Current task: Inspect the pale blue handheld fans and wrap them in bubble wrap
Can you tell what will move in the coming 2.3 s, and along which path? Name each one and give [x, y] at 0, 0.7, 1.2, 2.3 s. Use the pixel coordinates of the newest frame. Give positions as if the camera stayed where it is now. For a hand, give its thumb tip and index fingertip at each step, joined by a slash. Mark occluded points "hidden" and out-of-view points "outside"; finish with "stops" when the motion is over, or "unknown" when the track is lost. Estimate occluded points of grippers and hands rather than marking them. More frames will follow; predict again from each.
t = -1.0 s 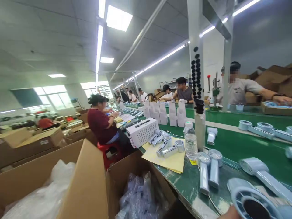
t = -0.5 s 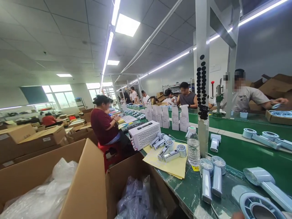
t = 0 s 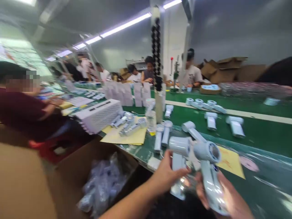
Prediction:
pale blue handheld fan: [179, 161] [187, 167] [192, 169] [148, 152]
pale blue handheld fan: [210, 172] [217, 179] [228, 181] hidden
left hand: [191, 171]/[181, 154] [198, 180]/[196, 169] [193, 169]/[195, 161] [165, 159]/[171, 147]
right hand: [215, 171]/[198, 177] [225, 172]/[208, 171] [237, 175]/[220, 169] unknown

